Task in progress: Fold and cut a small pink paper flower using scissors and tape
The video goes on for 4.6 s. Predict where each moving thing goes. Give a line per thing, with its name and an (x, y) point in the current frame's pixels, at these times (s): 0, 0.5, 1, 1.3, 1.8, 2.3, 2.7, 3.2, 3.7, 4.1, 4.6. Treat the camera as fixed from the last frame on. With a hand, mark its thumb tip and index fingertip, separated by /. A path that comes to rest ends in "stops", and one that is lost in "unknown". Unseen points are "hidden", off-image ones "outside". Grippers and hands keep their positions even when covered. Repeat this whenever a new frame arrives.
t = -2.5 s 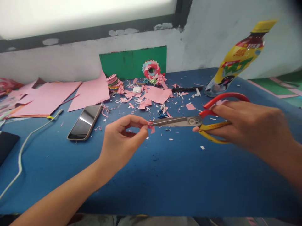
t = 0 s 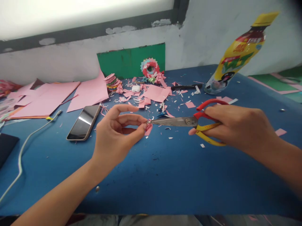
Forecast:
scissors with red and yellow handles: (192, 121) (191, 122) (189, 123) (188, 123) (186, 126) (187, 115) (192, 108) (197, 108) stops
small folded pink paper flower: (148, 129) (152, 135) (150, 136) (218, 156) (218, 156) (218, 156) (218, 156) (218, 157) (209, 151) stops
left hand: (147, 125)/(138, 112) (155, 131)/(152, 127) (151, 133)/(157, 134) (146, 125)/(152, 119) (148, 128)/(149, 132) (145, 118)/(143, 115) (146, 118)/(143, 119) (148, 121)/(145, 113) (148, 121)/(147, 119) (146, 119)/(145, 119) (145, 121)/(147, 120)
right hand: (191, 129)/(206, 118) (187, 133)/(207, 121) (187, 128)/(201, 115) (188, 128)/(201, 114) (188, 127)/(198, 117) (188, 121)/(194, 110) (194, 112)/(197, 108) (222, 165)/(209, 157) (206, 152)/(205, 153) (204, 151)/(203, 152) (203, 151)/(203, 152)

